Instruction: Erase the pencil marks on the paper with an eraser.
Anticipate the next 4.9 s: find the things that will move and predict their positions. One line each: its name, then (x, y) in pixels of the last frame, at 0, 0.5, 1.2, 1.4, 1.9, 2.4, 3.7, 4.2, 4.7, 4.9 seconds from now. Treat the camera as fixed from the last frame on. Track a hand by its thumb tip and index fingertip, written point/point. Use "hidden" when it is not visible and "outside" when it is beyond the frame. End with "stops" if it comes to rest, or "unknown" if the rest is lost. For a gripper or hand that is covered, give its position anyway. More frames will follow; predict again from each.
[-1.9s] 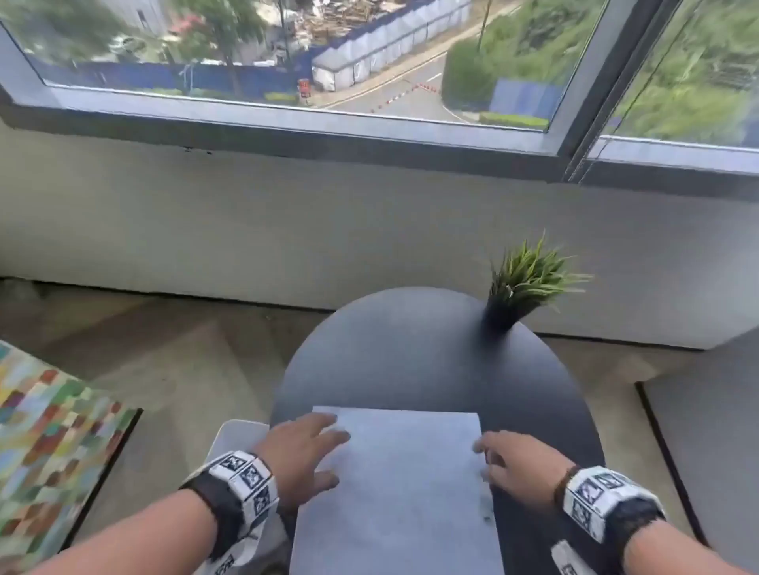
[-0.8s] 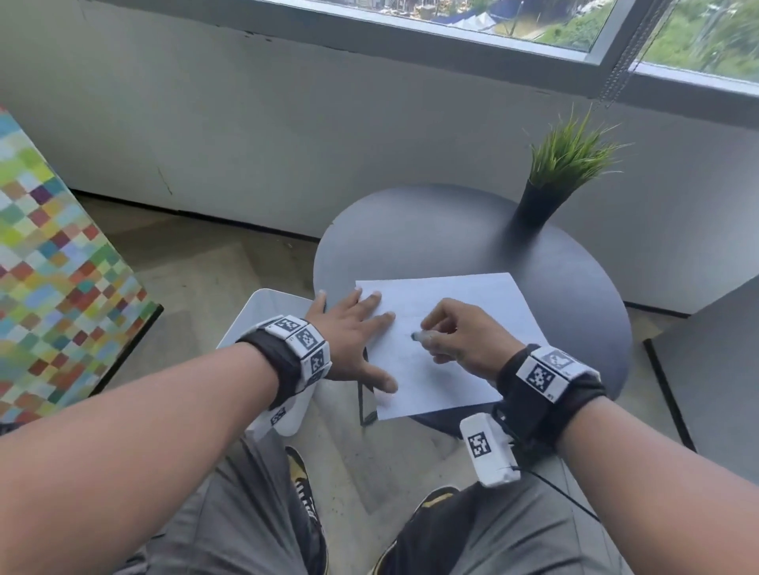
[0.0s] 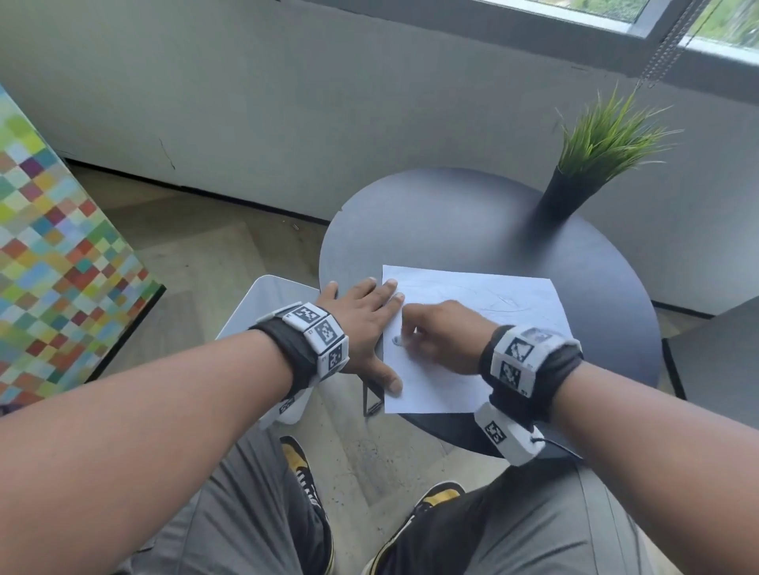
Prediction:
small eraser: (400, 340) (411, 313) (399, 350) (418, 327) (407, 363) (400, 386) (444, 323) (410, 369) (449, 337) (424, 357)
left hand: (405, 387)/(399, 291) (401, 389)/(403, 295) (400, 394)/(404, 293) (398, 393)/(405, 291) (399, 391)/(414, 295) (400, 395)/(420, 300) (408, 396)/(424, 301) (407, 397)/(430, 304) (410, 399)/(437, 308) (411, 400)/(438, 309)
right hand: (405, 337)/(410, 335) (412, 316)/(420, 310) (410, 346)/(413, 340) (420, 324)/(429, 319) (418, 356)/(421, 350) (413, 380)/(417, 371) (448, 325)/(461, 321) (430, 367)/(428, 356) (454, 341)/(462, 333) (437, 359)/(443, 349)

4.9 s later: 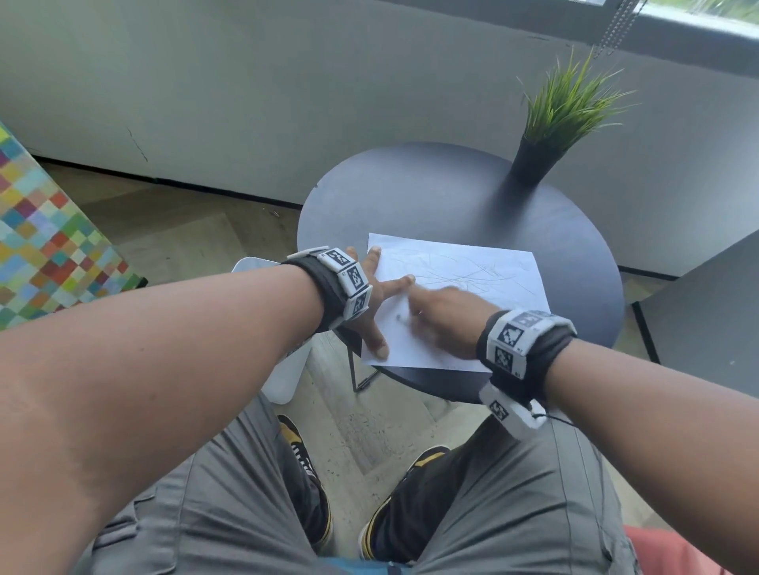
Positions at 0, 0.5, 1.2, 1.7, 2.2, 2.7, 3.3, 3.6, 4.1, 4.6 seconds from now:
white sheet of paper with pencil marks: (453, 302) (453, 307) (451, 304) (456, 301) (453, 300) (433, 286) (415, 295) (411, 297) stops
small eraser: (402, 318) (403, 323) (424, 304) (397, 337) (439, 289) (469, 305) (457, 294) (450, 290) (417, 320) (441, 288)
left hand: (391, 358)/(413, 274) (398, 363)/(413, 273) (408, 362)/(412, 273) (399, 359)/(407, 275) (403, 360)/(415, 282) (423, 350)/(396, 296) (419, 359)/(433, 278) (417, 363)/(432, 276) stops
right hand: (413, 318)/(420, 309) (413, 320)/(419, 314) (426, 302)/(442, 298) (406, 336)/(415, 329) (444, 289)/(457, 287) (471, 299)/(486, 303) (458, 289)/(472, 289) (451, 288)/(462, 283) (428, 319)/(429, 312) (445, 288)/(452, 282)

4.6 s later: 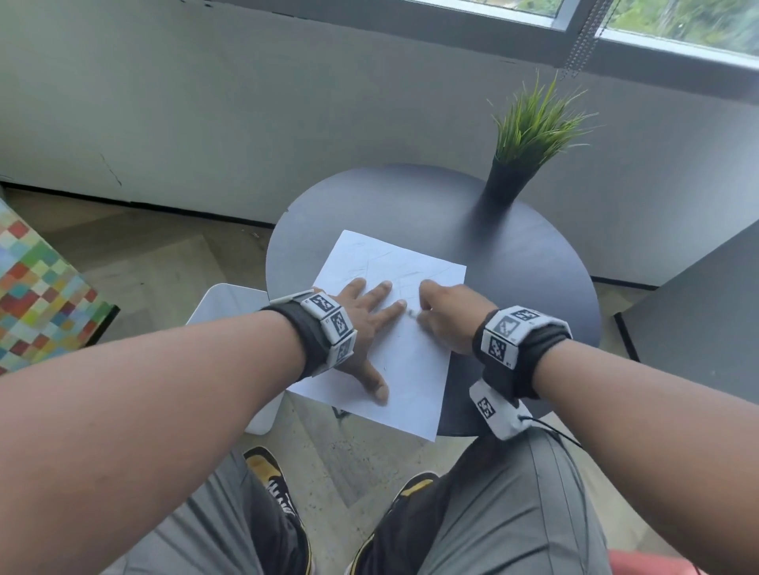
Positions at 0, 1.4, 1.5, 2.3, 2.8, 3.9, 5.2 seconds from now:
white sheet of paper with pencil marks: (383, 327) (384, 328) (383, 327) (383, 328) (382, 330) (413, 330) (416, 332)
small eraser: (414, 314) (411, 362) (408, 366) (437, 325) (413, 391) (398, 358) (421, 347)
left hand: (387, 398)/(401, 299) (380, 403)/(417, 312) (375, 404)/(417, 314) (400, 406)/(426, 311) (408, 413)/(426, 313) (392, 404)/(396, 313) (392, 385)/(385, 308)
right hand: (418, 314)/(426, 308) (419, 357)/(428, 351) (419, 360)/(423, 354) (440, 324)/(452, 322) (421, 390)/(431, 383) (406, 357)/(404, 354) (421, 345)/(434, 345)

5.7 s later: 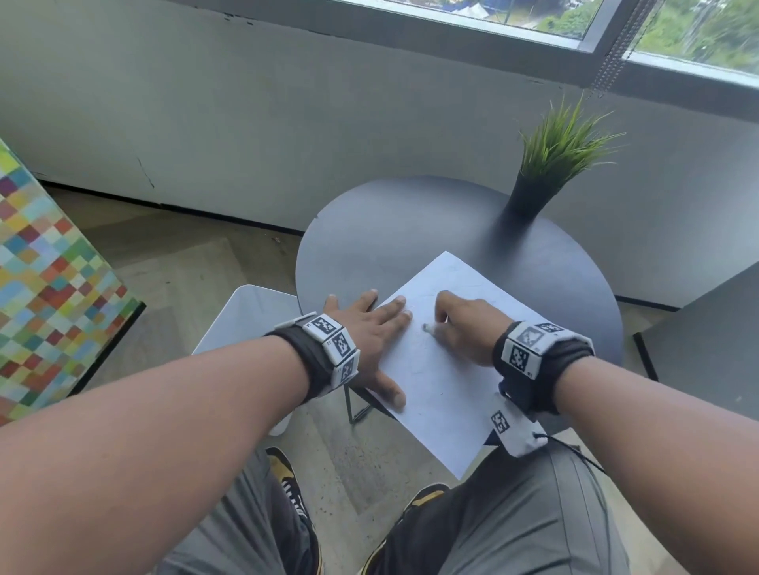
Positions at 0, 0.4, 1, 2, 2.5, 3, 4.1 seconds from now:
small eraser: (428, 328) (418, 329) (419, 327) (412, 368) (436, 336) (414, 380) (439, 342)
left hand: (408, 404)/(407, 309) (406, 404)/(410, 310) (406, 405)/(412, 313) (411, 406)/(426, 319) (413, 402)/(422, 313) (411, 406)/(421, 317) (418, 415)/(431, 321)
right hand: (425, 325)/(442, 324) (421, 328)/(430, 322) (424, 326)/(432, 321) (427, 367)/(422, 359) (442, 335)/(449, 331) (428, 375)/(425, 368) (448, 344)/(449, 333)

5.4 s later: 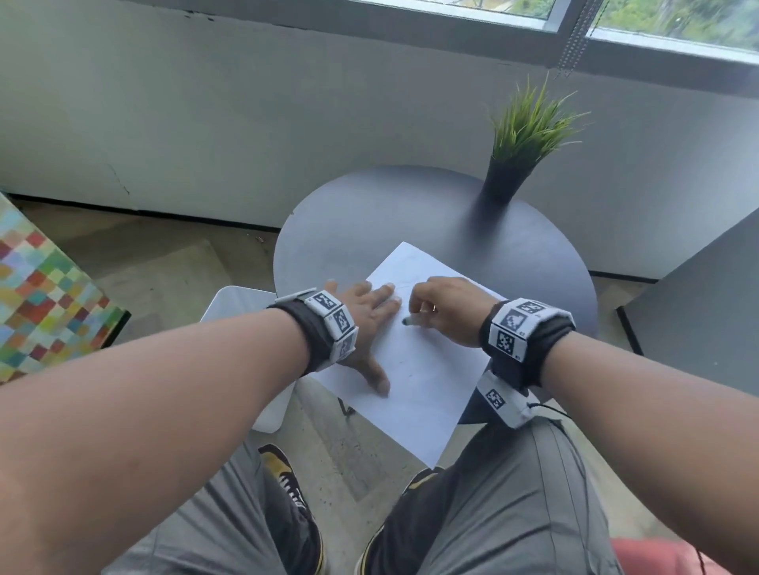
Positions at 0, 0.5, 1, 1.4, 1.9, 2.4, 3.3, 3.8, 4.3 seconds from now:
small eraser: (409, 321) (381, 363) (404, 336) (398, 394) (405, 336) (394, 365) (386, 364) (428, 313) (404, 352)
left hand: (390, 392)/(395, 297) (386, 396)/(398, 297) (386, 396)/(399, 299) (392, 408)/(408, 303) (389, 407)/(406, 305) (391, 407)/(407, 302) (400, 393)/(404, 301) (394, 397)/(406, 303) (401, 404)/(402, 310)
right hand: (406, 320)/(417, 315) (390, 365)/(384, 365) (408, 332)/(411, 331) (402, 385)/(400, 388) (409, 335)/(412, 332) (407, 363)/(404, 361) (392, 362)/(395, 355) (432, 312)/(441, 310) (413, 346)/(419, 342)

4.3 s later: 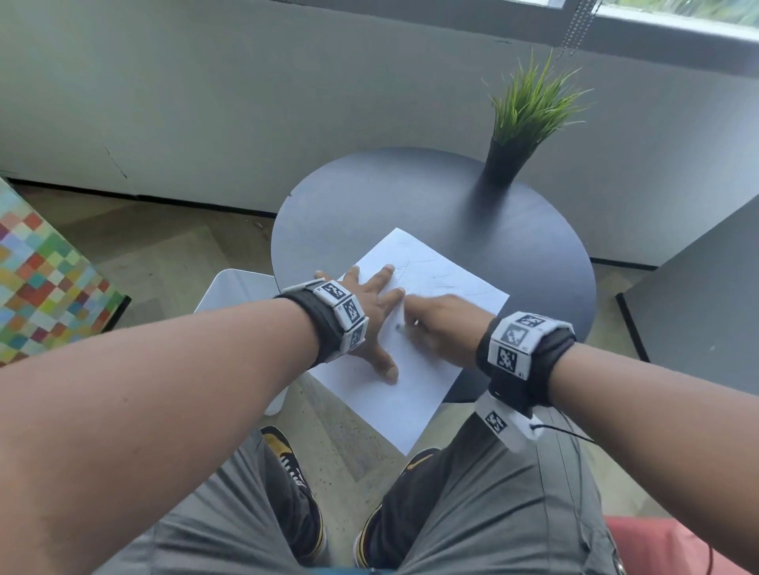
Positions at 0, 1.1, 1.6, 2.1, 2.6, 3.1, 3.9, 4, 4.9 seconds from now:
white sheet of paper with pencil marks: (400, 330) (398, 325) (395, 327) (390, 329) (394, 326) (393, 328) (361, 325) (356, 331) (356, 335)
small eraser: (402, 331) (431, 328) (415, 332) (449, 293) (424, 348) (457, 313) (433, 345) (434, 327) (415, 348)
left hand: (399, 381)/(400, 290) (400, 381)/(415, 288) (416, 373)/(419, 291) (414, 374)/(418, 284) (420, 382)/(436, 292) (422, 384)/(438, 291) (422, 370)/(424, 310) (414, 376)/(431, 302) (410, 380)/(430, 289)
right hand: (411, 325)/(417, 321) (435, 328)/(444, 326) (422, 335)/(429, 331) (449, 293)/(461, 294) (443, 350)/(442, 346) (464, 311)/(473, 311) (431, 342)/(443, 337) (430, 324)/(442, 320) (430, 348)/(427, 343)

